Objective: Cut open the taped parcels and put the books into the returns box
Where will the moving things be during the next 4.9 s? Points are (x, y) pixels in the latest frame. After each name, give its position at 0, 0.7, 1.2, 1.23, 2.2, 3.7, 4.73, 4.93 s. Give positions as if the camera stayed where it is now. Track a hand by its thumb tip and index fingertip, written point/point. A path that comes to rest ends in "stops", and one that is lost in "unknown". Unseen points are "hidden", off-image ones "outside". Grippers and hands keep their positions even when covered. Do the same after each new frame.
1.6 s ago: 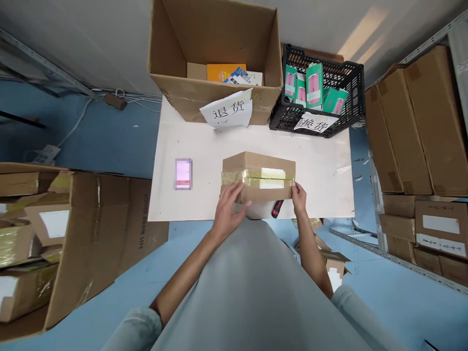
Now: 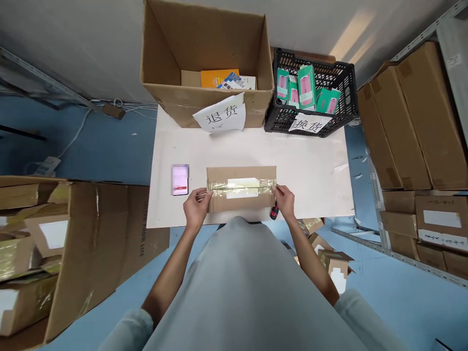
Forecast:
taped cardboard parcel: (242, 188) (252, 187) (251, 191) (251, 191) (251, 189) (253, 190) (243, 189) (238, 189)
red and black utility knife: (274, 211) (274, 211) (274, 211) (274, 211) (257, 181) (296, 186) (285, 195) (283, 194)
left hand: (211, 191)/(206, 191) (220, 190)/(220, 190) (224, 194)/(221, 193) (225, 194)/(221, 193) (224, 195)/(227, 189) (225, 195)/(226, 189) (223, 197)/(221, 182) (212, 198)/(210, 183)
right hand: (273, 186)/(271, 186) (286, 182)/(282, 184) (277, 207)/(280, 205) (277, 207)/(280, 205) (268, 182)/(267, 182) (299, 187)/(295, 187) (281, 192)/(277, 194) (280, 191)/(275, 191)

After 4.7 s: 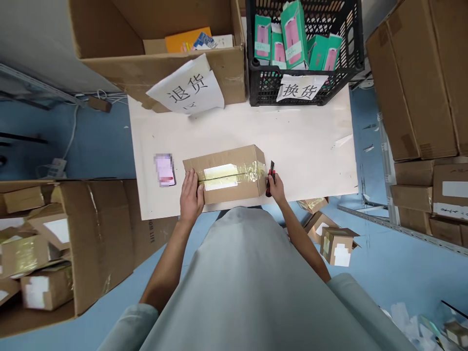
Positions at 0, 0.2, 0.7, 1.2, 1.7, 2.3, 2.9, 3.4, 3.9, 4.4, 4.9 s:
taped cardboard parcel: (225, 175) (218, 176) (239, 165) (209, 174) (209, 176) (209, 179) (219, 177) (219, 175) (223, 173) (216, 175) (211, 175)
red and black utility knife: (271, 178) (266, 178) (266, 161) (230, 179) (194, 198) (194, 200) (201, 207) (203, 205) (267, 171) (260, 181) (250, 173)
left hand: (202, 186)/(198, 170) (189, 188)/(187, 172) (217, 187)/(217, 174) (186, 167)/(190, 152) (191, 172)/(194, 159) (190, 176)/(196, 163) (192, 172)/(197, 159) (195, 173)/(195, 161) (209, 169)/(203, 152) (244, 165)/(242, 157) (243, 165)/(243, 160)
right hand: (270, 174)/(267, 177) (266, 174)/(262, 175) (263, 166)/(263, 162) (227, 188)/(234, 175) (193, 206)/(201, 186) (199, 220)/(204, 197) (210, 224)/(209, 201) (214, 216)/(209, 199) (258, 178)/(265, 184) (258, 187)/(259, 186) (254, 191)/(255, 164)

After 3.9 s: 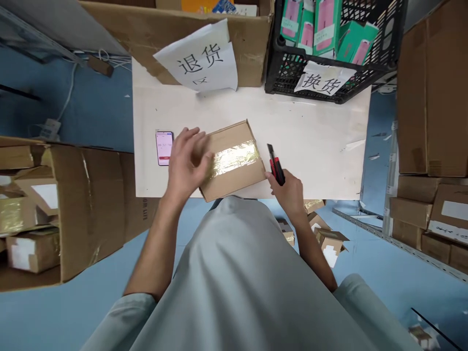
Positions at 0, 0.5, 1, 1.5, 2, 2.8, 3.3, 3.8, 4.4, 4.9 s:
taped cardboard parcel: (230, 160) (222, 161) (217, 160) (222, 160) (197, 162) (221, 167) (243, 165) (242, 164) (243, 165) (247, 165)
red and black utility knife: (276, 165) (267, 174) (258, 164) (265, 168) (278, 162) (272, 170) (265, 164) (226, 168) (241, 167) (298, 169)
left hand: (216, 154)/(211, 134) (254, 155)/(252, 146) (253, 155)/(253, 150) (253, 154)/(255, 151) (207, 159)/(215, 143) (188, 174)/(174, 152) (216, 168)/(217, 156) stops
right hand: (266, 171)/(271, 178) (264, 180)/(265, 179) (260, 184)/(265, 156) (266, 186)/(271, 160) (273, 169)/(272, 171) (269, 164)/(268, 169) (267, 170)/(267, 164) (240, 171)/(232, 165) (250, 172)/(250, 166) (309, 173)/(302, 169)

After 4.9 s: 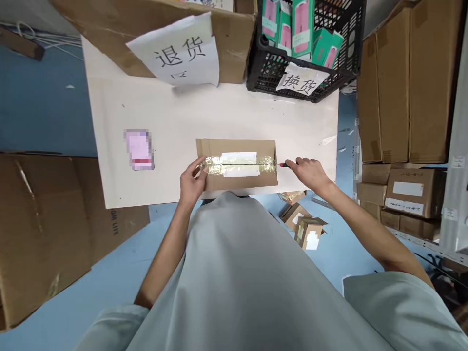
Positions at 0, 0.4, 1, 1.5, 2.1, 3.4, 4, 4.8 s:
taped cardboard parcel: (238, 164) (239, 164) (238, 162) (237, 161) (239, 164) (241, 164) (237, 160) (236, 154)
red and black utility knife: (286, 165) (284, 170) (282, 176) (273, 174) (290, 162) (280, 174) stops
left hand: (209, 167)/(207, 157) (258, 169)/(262, 153) (267, 165)/(269, 153) (266, 164)/(269, 153) (256, 175)/(258, 165) (252, 180)/(257, 163) (251, 185)/(254, 184) (271, 183)/(271, 171)
right hand: (296, 168)/(289, 164) (285, 170)/(279, 165) (284, 181)/(283, 170) (269, 187)/(269, 182) (291, 170)/(295, 162) (265, 145)/(266, 141) (256, 130)/(264, 131) (262, 135)/(259, 138)

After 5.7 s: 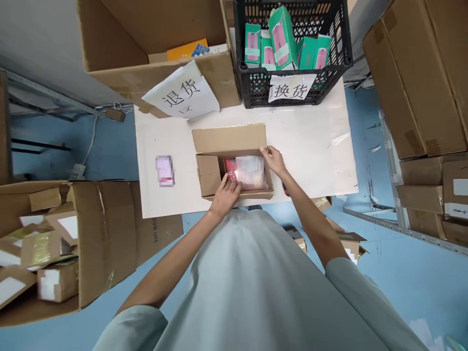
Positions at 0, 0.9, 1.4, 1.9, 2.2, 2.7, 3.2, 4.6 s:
taped cardboard parcel: (233, 166) (231, 173) (225, 172) (227, 170) (229, 170) (230, 170) (232, 173) (227, 171)
left hand: (237, 195)/(242, 182) (226, 192)/(229, 187) (206, 194)/(204, 180) (223, 197)/(218, 180) (223, 199)/(218, 181) (223, 198)/(219, 182) (236, 186)/(237, 180) (260, 181)/(267, 185)
right hand: (259, 144)/(260, 152) (258, 190)/(257, 185) (250, 189)/(247, 173) (251, 186)/(246, 169) (248, 179)/(245, 170) (252, 175)/(249, 172) (250, 174)/(247, 171) (270, 169)/(267, 163)

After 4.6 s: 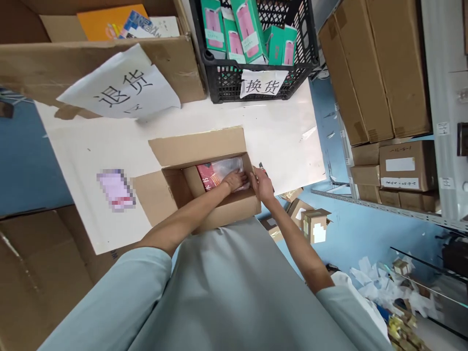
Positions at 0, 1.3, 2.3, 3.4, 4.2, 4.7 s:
taped cardboard parcel: (208, 182) (207, 191) (207, 191) (207, 191) (170, 178) (143, 160)
red book in translucent wrap: (221, 175) (206, 196) (302, 188) (287, 166) (270, 176) (270, 176)
left hand: (243, 184)/(250, 187) (159, 199)/(147, 190) (252, 177)/(246, 162) (257, 173)/(247, 165) (129, 195)/(132, 182) (112, 174)/(113, 161)
right hand: (253, 173)/(249, 166) (259, 175)/(254, 167) (305, 196)/(301, 183) (286, 166)/(287, 158) (215, 166)/(212, 159) (210, 153)/(215, 147)

